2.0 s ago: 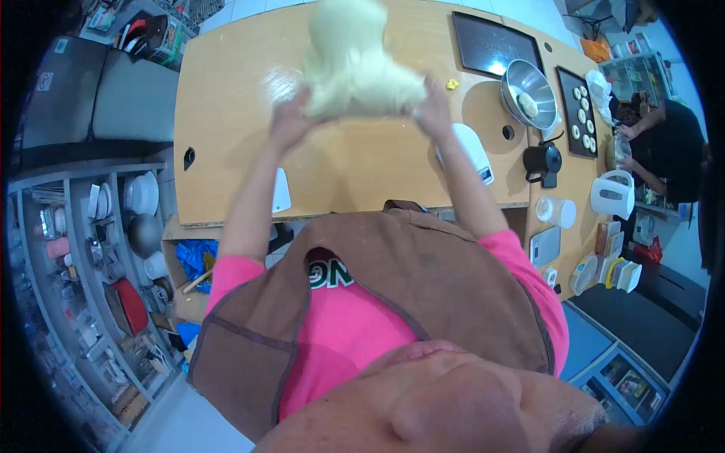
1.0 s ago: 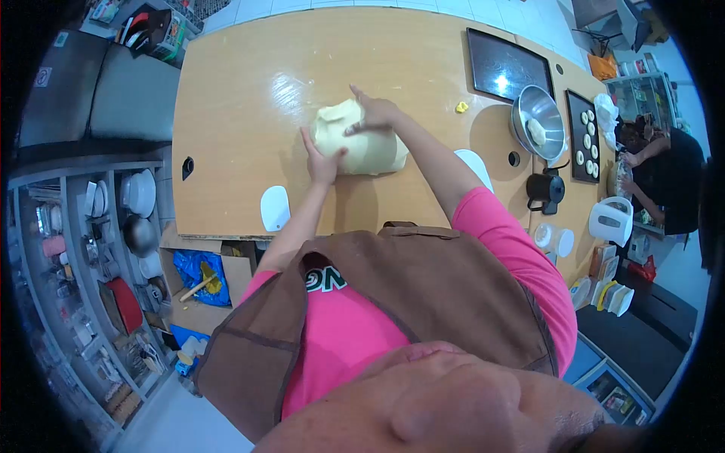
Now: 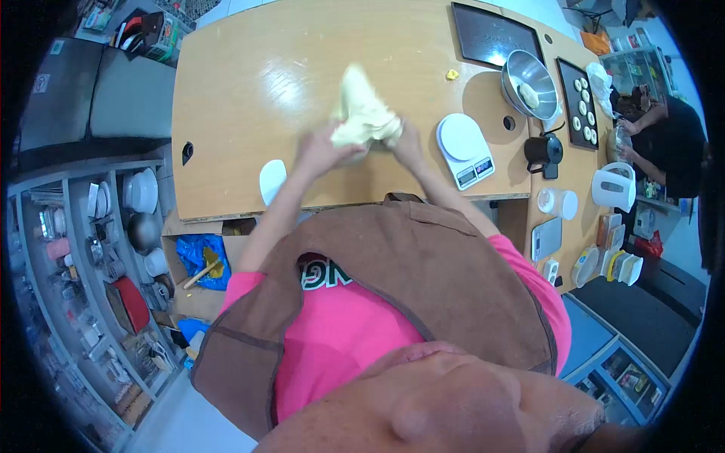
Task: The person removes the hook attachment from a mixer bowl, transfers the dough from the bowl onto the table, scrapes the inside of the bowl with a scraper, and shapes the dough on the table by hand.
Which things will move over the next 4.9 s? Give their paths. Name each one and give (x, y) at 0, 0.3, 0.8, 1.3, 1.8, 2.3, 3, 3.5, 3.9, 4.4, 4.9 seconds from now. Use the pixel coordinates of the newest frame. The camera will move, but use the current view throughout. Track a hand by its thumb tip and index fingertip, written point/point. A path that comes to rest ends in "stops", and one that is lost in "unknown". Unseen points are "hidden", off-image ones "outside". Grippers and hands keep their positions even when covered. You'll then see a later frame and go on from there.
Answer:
large pale dough: (365, 116) (369, 124) (371, 95) (378, 102) (376, 100) (373, 107) (373, 107) (373, 107) (364, 114) outside (363, 125)
left hand: (363, 154)/(347, 124) (361, 115)/(349, 79) (363, 67)/(340, 48) (359, 97)/(336, 67) (381, 118)/(367, 78) (341, 67)/(336, 44) (330, 97)/(327, 58) (307, 119)/(303, 126) (338, 103)/(328, 103) (383, 25)/outside (368, 163)/(349, 133)
right hand: (381, 135)/(389, 113) (390, 147)/(410, 102) (369, 78)/(393, 52) (418, 70)/(427, 35) (432, 60)/(445, 41) (407, 71)/(385, 52) (340, 156)/(317, 95) (386, 55)/(395, 55) (342, 101)/(356, 71) (412, 19)/outside (384, 143)/(399, 128)

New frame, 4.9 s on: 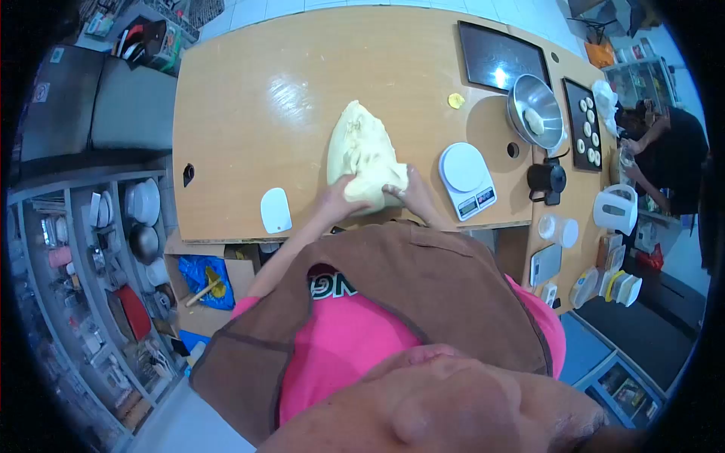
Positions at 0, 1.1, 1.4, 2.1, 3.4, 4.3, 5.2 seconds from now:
large pale dough: (365, 159) (371, 153) (376, 65) (364, 147) (359, 123) (362, 138) (356, 129)
left hand: (369, 200)/(350, 167) (360, 135)/(354, 117) (373, 107)/(358, 29) (361, 141)/(344, 117) (330, 83)/(311, 68) (348, 104)/(345, 114) (378, 137)/(378, 112)
right hand: (385, 179)/(400, 162) (366, 121)/(363, 127) (381, 74)/(385, 35) (383, 142)/(404, 120) (395, 62)/(411, 35) (384, 123)/(385, 114) (374, 124)/(387, 75)

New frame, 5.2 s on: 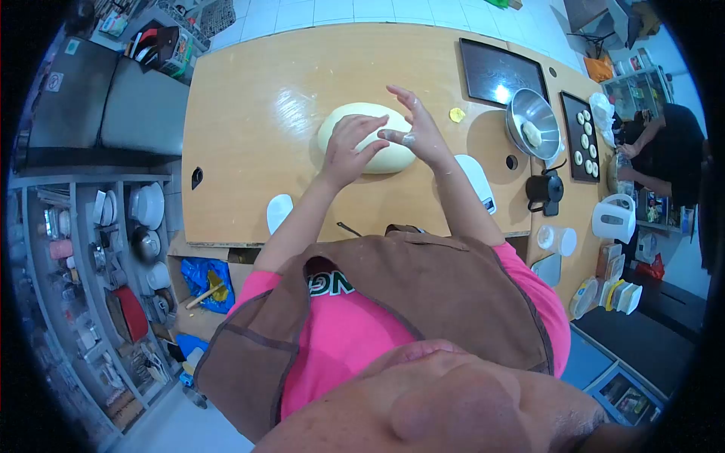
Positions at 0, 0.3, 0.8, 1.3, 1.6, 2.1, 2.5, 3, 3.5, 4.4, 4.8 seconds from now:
large pale dough: (367, 137) (367, 137) (367, 137) (367, 137) (367, 137) (367, 137) (367, 137) (367, 137) (367, 137) (370, 141) (378, 98)
left hand: (384, 143)/(385, 120) (381, 161)/(383, 153) (374, 171)/(372, 169) (396, 200)/(389, 176) (394, 196)/(384, 180) (395, 186)/(382, 171) (398, 180)/(382, 154) (397, 166)/(378, 133) (395, 159)/(383, 129) (327, 131)/(335, 135) (339, 84)/(353, 74)
right hand: (380, 131)/(393, 87) (374, 155)/(380, 116) (366, 176)/(378, 134) (370, 181)/(381, 139) (373, 187)/(379, 145) (375, 176)/(384, 139) (381, 166)/(388, 128) (380, 157)/(386, 121) (385, 150)/(385, 117) (364, 107)/(364, 110) (397, 100)/(387, 70)

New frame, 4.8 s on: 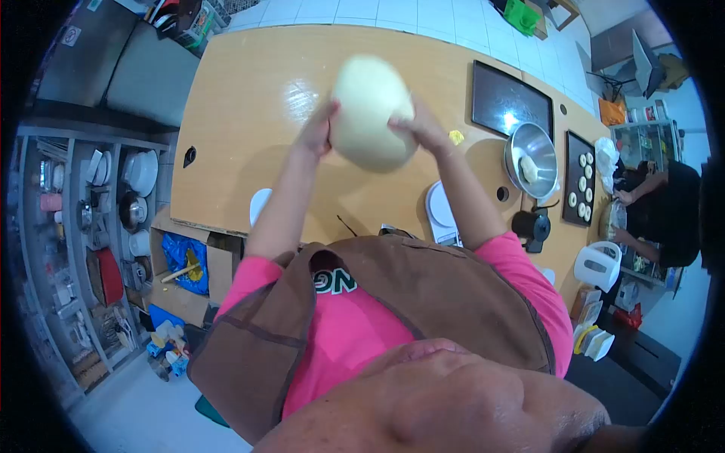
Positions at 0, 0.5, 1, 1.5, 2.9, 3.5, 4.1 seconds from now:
large pale dough: (372, 113) (364, 181) (364, 153) (360, 161) (358, 152) stops
left hand: (333, 95)/(352, 84) (356, 161)/(338, 151) (353, 109)/(338, 90) (350, 132)/(351, 134) (339, 128)/(326, 126) (329, 150)/(308, 120) (202, 275)/(185, 264)
right hand: (388, 120)/(387, 86) (376, 184)/(391, 168) (393, 131)/(414, 116) (368, 127)/(367, 136) (382, 127)/(389, 123) (369, 136)/(384, 106) (254, 256)/(239, 230)

